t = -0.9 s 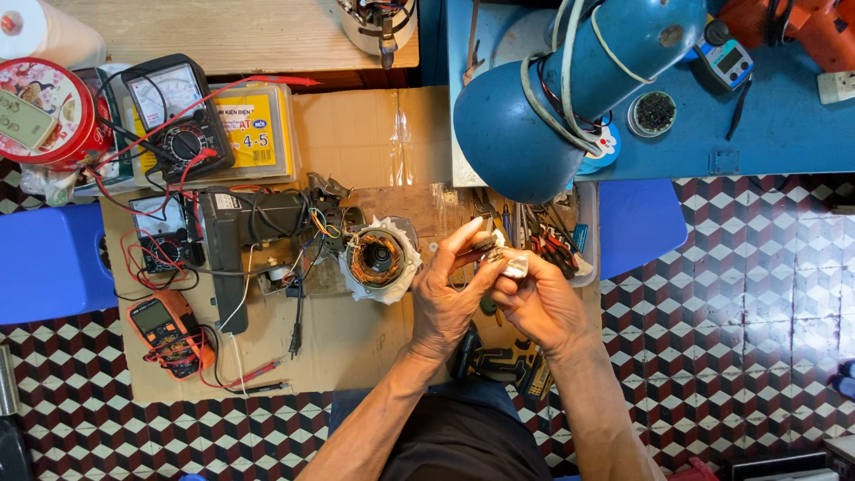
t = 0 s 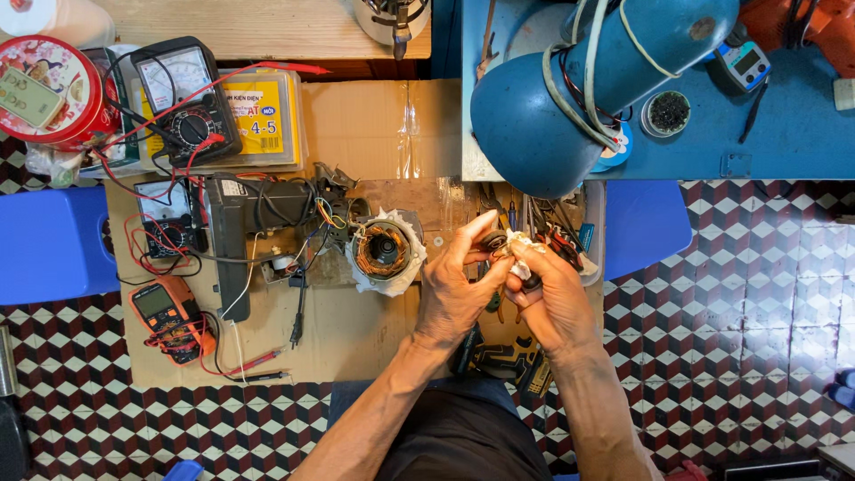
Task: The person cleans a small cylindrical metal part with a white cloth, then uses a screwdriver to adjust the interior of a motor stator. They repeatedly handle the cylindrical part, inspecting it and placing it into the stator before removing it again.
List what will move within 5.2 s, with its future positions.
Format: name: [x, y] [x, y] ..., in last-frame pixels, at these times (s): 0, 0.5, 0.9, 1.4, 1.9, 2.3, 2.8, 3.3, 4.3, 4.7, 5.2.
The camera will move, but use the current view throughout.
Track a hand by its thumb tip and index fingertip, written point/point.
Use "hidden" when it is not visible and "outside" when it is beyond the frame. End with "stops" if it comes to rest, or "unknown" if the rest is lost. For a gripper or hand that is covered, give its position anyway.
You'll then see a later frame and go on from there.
small cylindrical metal rotor: [494, 244] [468, 241] [465, 247] [454, 255] [457, 265] [455, 273] [404, 257] [387, 258] [405, 267] stops
small white cleaning cloth: [521, 254] [537, 235] [552, 232] stops
round metal cap: hidden [536, 258] [536, 272] [503, 266] [474, 258] [476, 258] [535, 259] stops
left hand: [509, 262]/[488, 212] [477, 251]/[468, 222] [470, 253]/[464, 226] [423, 250]/[453, 232] [425, 261]/[453, 243] [435, 268]/[454, 243] [386, 275]/[388, 240] [387, 282]/[355, 238] [409, 294]/[388, 249] [413, 291]/[400, 257] [416, 294]/[393, 248]
right hand: [521, 245]/[514, 242] [566, 232]/[558, 228] [555, 256]/[535, 246] [482, 292]/[502, 253] [452, 286]/[471, 247] [449, 291]/[465, 260] [416, 279]/[425, 244] [417, 263]/[402, 237] [432, 268]/[417, 243] stops

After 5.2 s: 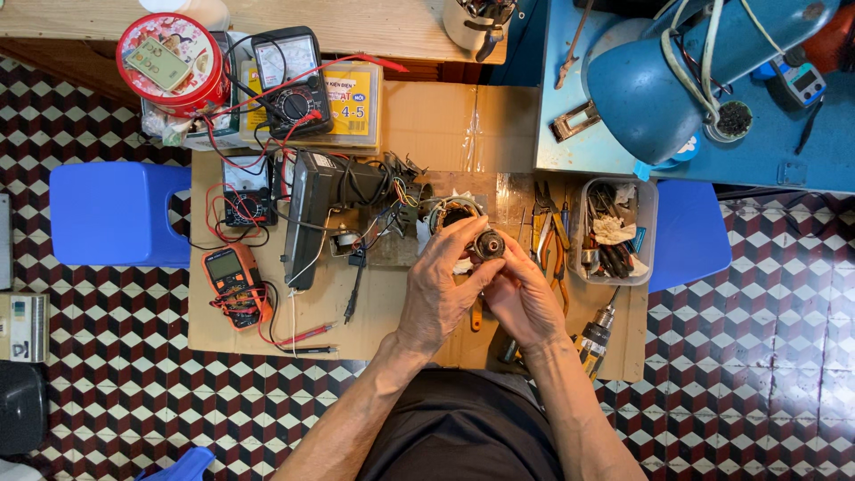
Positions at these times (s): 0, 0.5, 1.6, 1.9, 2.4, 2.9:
small cylindrical metal rotor: [489, 244] [503, 244] [546, 241] [544, 236] [533, 231] [532, 238]
left hand: [499, 266]/[483, 221] [512, 270]/[499, 219] [548, 265]/[536, 216] [421, 225]/[427, 206] [397, 239]/[404, 239] [412, 227]/[435, 257]
right hand: [508, 252]/[492, 231] [521, 252]/[504, 232] [567, 247]/[553, 230] [565, 245]/[551, 225] [553, 240]/[540, 220] [551, 246]/[539, 224]

